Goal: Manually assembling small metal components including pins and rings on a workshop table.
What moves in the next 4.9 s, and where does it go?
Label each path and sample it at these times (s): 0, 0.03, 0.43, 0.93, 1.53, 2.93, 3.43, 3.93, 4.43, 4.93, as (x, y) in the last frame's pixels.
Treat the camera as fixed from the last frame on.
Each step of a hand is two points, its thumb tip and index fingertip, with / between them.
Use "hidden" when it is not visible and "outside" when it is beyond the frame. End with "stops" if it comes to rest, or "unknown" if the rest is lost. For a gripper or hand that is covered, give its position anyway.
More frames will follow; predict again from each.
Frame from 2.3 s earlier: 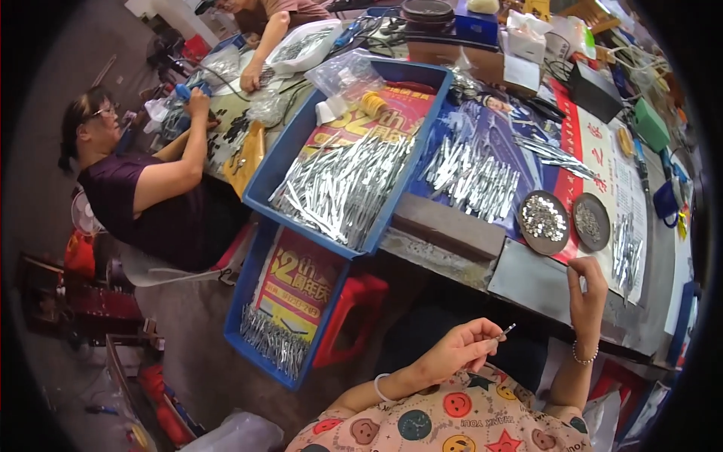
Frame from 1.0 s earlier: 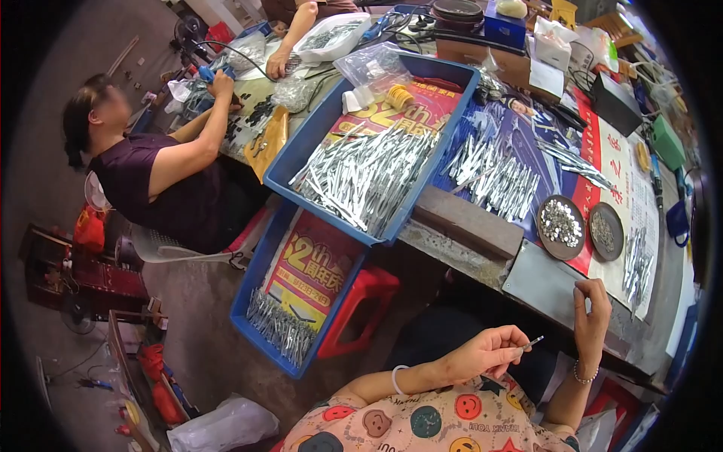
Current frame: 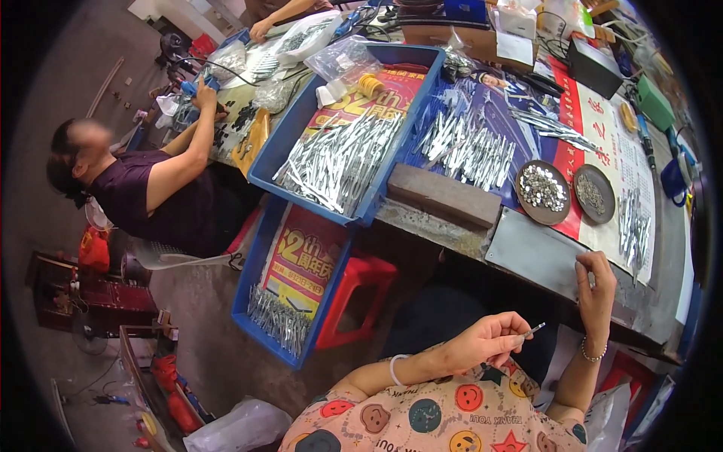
thin silver metal strip: (530, 332) (530, 333) (526, 334) (516, 323) (526, 313) (522, 305) (522, 298) (515, 289) (519, 296) (521, 298)
left hand: (522, 339)/(527, 337) (521, 340)/(527, 338) (516, 343)/(522, 338) (507, 328)/(515, 326) (518, 320)/(525, 319) (513, 313)/(519, 310) (517, 305)/(521, 301) (506, 301)/(513, 288) (514, 310)/(523, 294) (516, 311)/(526, 292)
right hand: (583, 266)/(585, 262) (583, 267)/(586, 263) (586, 265)/(587, 261) (559, 224)/(558, 213) (558, 223)/(559, 217) (558, 253)/(558, 245) (535, 315)/(538, 308) (521, 310)/(527, 301) (521, 304)/(528, 302) (521, 305)/(529, 307)

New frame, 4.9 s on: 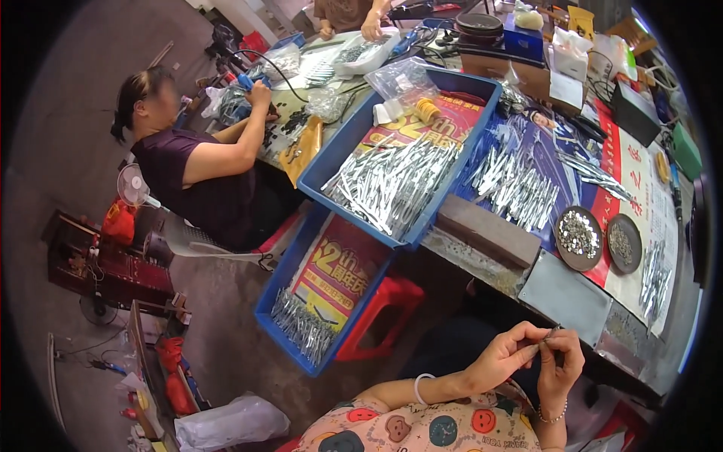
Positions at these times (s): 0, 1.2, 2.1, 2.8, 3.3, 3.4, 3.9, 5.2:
thin silver metal strip: (544, 338) (544, 334) (547, 337) (550, 339) (555, 341) (556, 343) (558, 344) (551, 348)
left hand: (537, 349)/(550, 333) (534, 346)/(544, 334) (534, 352)/(544, 341) (539, 352)/(547, 342) (541, 355)/(550, 346) stops
right hand: (543, 344)/(551, 347) (545, 339)/(548, 335) (547, 338)/(548, 341) (548, 345)/(550, 343) (555, 344)/(555, 343) stops

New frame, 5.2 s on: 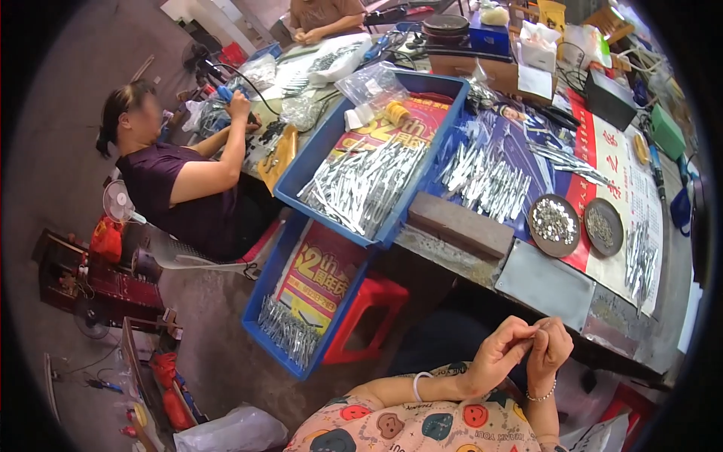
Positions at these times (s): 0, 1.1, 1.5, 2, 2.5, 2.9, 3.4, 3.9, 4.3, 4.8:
thin silver metal strip: (533, 334) (524, 330) (530, 332) (528, 337) (535, 337) (521, 327) (511, 331) (520, 334) (523, 330) (523, 328)
left hand: (525, 345)/(535, 333) (519, 342)/(527, 330) (521, 346)/(529, 337) (521, 345)/(528, 336) (520, 351)/(526, 342) (507, 345)/(512, 333) (505, 347)/(508, 336) (517, 344)/(520, 334) (516, 341)/(523, 326) (515, 339)/(521, 325)
right hand: (537, 328)/(538, 335) (525, 331)/(526, 334) (540, 329)/(549, 316) (543, 331)/(534, 339) (543, 329)/(542, 331) (516, 326)/(540, 309) (507, 330)/(515, 337) (524, 332)/(528, 337) (525, 326)/(525, 336) (519, 325)/(530, 336)

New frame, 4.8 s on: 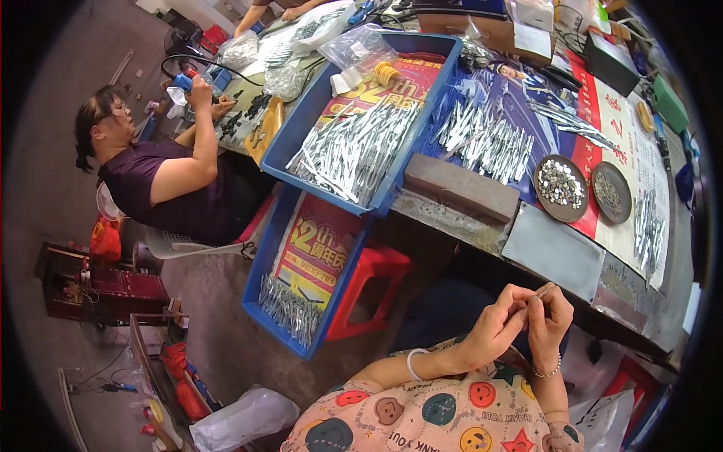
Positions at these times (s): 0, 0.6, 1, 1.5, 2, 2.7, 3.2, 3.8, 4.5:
left hand: (525, 311)/(531, 296) (524, 308)/(530, 293) (522, 308)/(528, 293) (522, 308)/(527, 292) (522, 306)/(527, 291) (521, 309)/(527, 294) (512, 314)/(516, 304) (515, 312)/(526, 306) (495, 137)/(492, 132)
right hand: (529, 296)/(540, 309) (528, 292)/(537, 303) (526, 292)/(536, 303) (525, 291)/(535, 302) (526, 290)/(534, 302) (529, 290)/(532, 303) (540, 285)/(532, 302) (534, 295)/(528, 307) (589, 285)/(590, 290)

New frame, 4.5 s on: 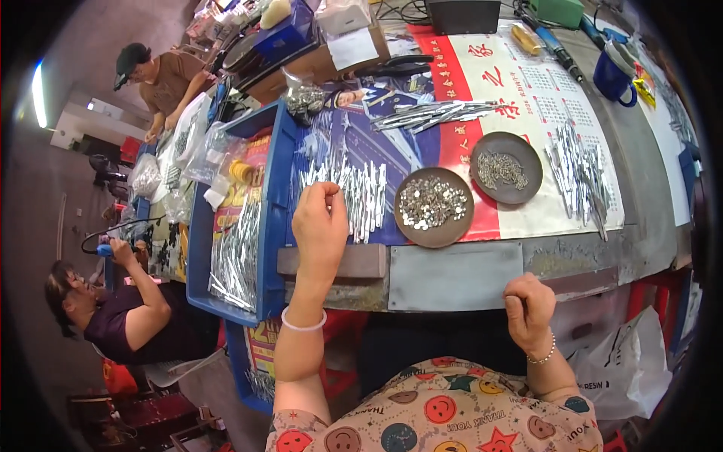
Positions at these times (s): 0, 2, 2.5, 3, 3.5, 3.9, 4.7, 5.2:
thin silver metal strip: hidden (472, 123) (474, 340) (490, 367) (488, 365) (481, 370) (437, 372) (456, 368)
left hand: (337, 195)/(334, 191) (460, 142)/(452, 138) (456, 355)/(476, 339) (472, 375)/(491, 364) (472, 376)/(492, 366) (467, 381)/(485, 372) (425, 378)/(441, 378) (445, 376)/(457, 378)
right hand: (505, 296)/(511, 297) (509, 277)/(511, 282) (512, 267)/(514, 274) (511, 267)/(515, 276) (512, 267)/(516, 275) (510, 266)/(514, 274) (512, 177)/(510, 161) (518, 141)/(518, 134)

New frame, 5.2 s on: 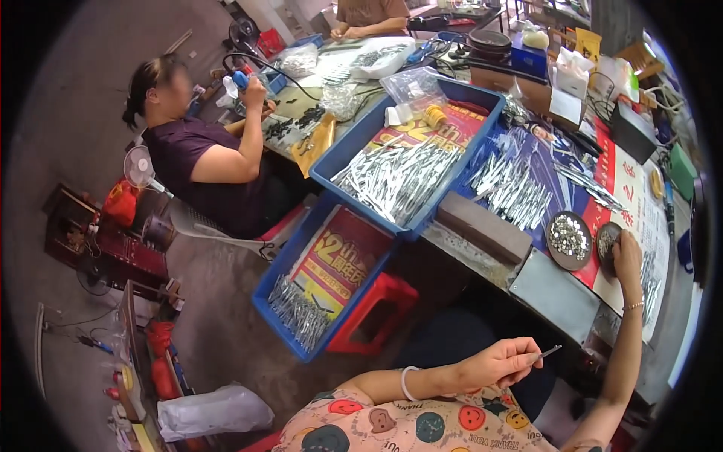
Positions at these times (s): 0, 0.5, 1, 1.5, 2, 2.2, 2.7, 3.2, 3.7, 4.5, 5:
thin silver metal strip: (543, 355) (542, 347) (549, 347) (559, 347) (559, 347) (558, 347) (560, 349) (561, 349) (559, 348) (540, 338) (532, 326)
left hand: (535, 358)/(535, 367) (535, 351)/(536, 360) (543, 350)/(544, 360) (553, 347)/(554, 359) (552, 347)/(553, 359) (552, 348)/(553, 359) (552, 350)/(554, 361) (553, 350)/(554, 362) (552, 349)/(553, 360) (528, 343)/(534, 350) (520, 330)/(524, 335)
right hand: (621, 245)/(624, 240) (628, 241)/(629, 241) (629, 240)/(630, 243) (628, 243)/(630, 248) (625, 244)/(627, 248) (625, 245)/(628, 248) (624, 246)/(627, 250) (623, 245)/(627, 250) (625, 245)/(628, 250) (561, 328)/(560, 331) (545, 326)/(542, 332)

